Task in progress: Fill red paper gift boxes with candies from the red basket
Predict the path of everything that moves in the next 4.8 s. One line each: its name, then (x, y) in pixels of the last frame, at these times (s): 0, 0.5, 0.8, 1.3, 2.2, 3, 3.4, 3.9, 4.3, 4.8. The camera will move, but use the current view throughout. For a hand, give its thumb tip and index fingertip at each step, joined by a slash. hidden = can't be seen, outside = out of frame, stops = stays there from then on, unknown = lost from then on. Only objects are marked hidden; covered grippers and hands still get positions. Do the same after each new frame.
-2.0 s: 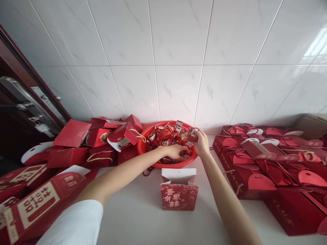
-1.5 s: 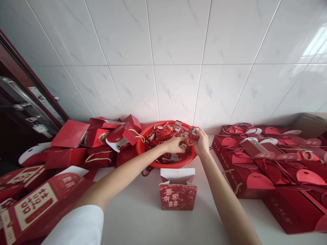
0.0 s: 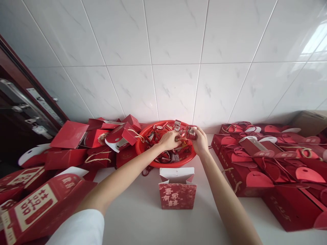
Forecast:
left hand: (180, 142)/(180, 140) (181, 135)/(179, 131) (182, 140)/(181, 132) (184, 141)/(181, 134) (180, 157)/(187, 146) (177, 147)/(177, 141) (183, 147)/(175, 143) (179, 147)/(178, 146) (172, 140)/(172, 140) (175, 131)/(165, 133)
right hand: (192, 128)/(193, 130) (187, 129)/(185, 128) (188, 129)/(186, 128) (188, 129)/(187, 128) (192, 128)/(194, 130) stops

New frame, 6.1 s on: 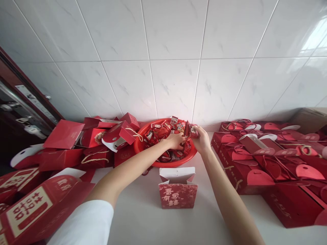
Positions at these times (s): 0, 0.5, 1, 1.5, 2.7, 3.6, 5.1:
handful of red wrapped candies: (191, 130) (191, 130) (192, 129) (192, 130) (193, 127) (199, 127) (176, 156)
left hand: (182, 148)/(184, 144) (182, 151)/(186, 145) (182, 137)/(182, 137) (180, 132)/(184, 130) (183, 145)/(181, 149) (178, 158)/(183, 157) (173, 168)/(174, 166)
right hand: (193, 126)/(195, 128) (193, 126)/(195, 128) (193, 125)/(195, 127) (193, 126)/(194, 127) (196, 122)/(195, 122) (203, 120)/(201, 121) (175, 156)/(178, 161)

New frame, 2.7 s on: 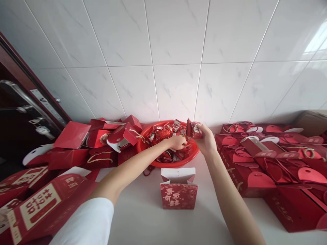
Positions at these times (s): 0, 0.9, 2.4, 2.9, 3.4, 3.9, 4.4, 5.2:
red floral paper gift bag: (179, 192) (179, 192) (180, 188) (181, 191) (181, 192) (180, 188) (186, 198) (185, 200)
handful of red wrapped candies: (194, 129) (199, 129) (177, 157) (180, 168) hidden hidden hidden hidden
left hand: (184, 147)/(182, 150) (179, 160)/(184, 158) (174, 168)/(175, 167) (175, 186)/(175, 167) (175, 186)/(176, 165) (172, 171)/(173, 155) (176, 182)/(179, 173) (178, 180)/(179, 178)
right hand: (197, 124)/(196, 124) (203, 123)/(201, 123) (176, 156)/(179, 162) (177, 170)/(173, 178) (177, 173)/(165, 171) (188, 191)/(187, 156) (197, 180)/(199, 188) (198, 187)/(197, 193)

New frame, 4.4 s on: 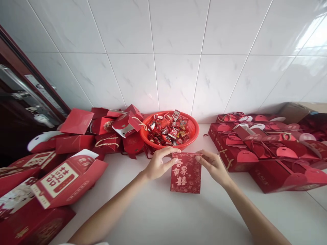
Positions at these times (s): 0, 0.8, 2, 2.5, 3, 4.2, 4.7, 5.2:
red gift box with cream double-happiness label: (69, 179) (69, 179) (69, 179) (69, 179) (78, 179) (172, 177) (170, 181) (173, 182)
left hand: (178, 159)/(181, 152) (180, 157)/(181, 157) (171, 183)/(173, 188) (129, 170)/(133, 167) (94, 151)/(90, 161) (172, 162)/(172, 153) (152, 179)/(161, 158) (158, 190)/(161, 161)

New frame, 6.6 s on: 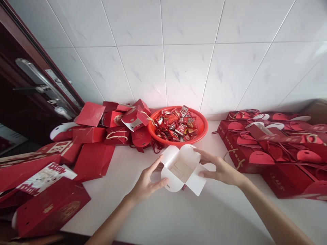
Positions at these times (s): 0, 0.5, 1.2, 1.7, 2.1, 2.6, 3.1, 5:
left hand: (168, 179)/(163, 154) (169, 178)/(165, 153) (181, 140)/(179, 133) (181, 143)/(185, 139) (186, 123)/(186, 118) (183, 114)/(184, 111) (188, 118)/(187, 120) (183, 129)/(181, 128)
right hand: (199, 174)/(192, 148) (197, 169)/(192, 146) (195, 112)/(194, 114) (190, 115)/(190, 116) (189, 115)/(189, 116) (187, 120)/(188, 112) (189, 121)/(186, 116) unknown

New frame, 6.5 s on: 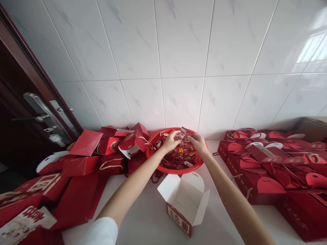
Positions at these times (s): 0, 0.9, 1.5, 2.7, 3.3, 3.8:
handful of red wrapped candies: (188, 140) (196, 138) (191, 139) (193, 139) (194, 136) (197, 138)
right hand: (185, 137)/(186, 138) (195, 132)/(195, 134) (188, 136)/(187, 138) (191, 134)/(191, 135) (194, 132)/(195, 134) (197, 132)/(199, 134)

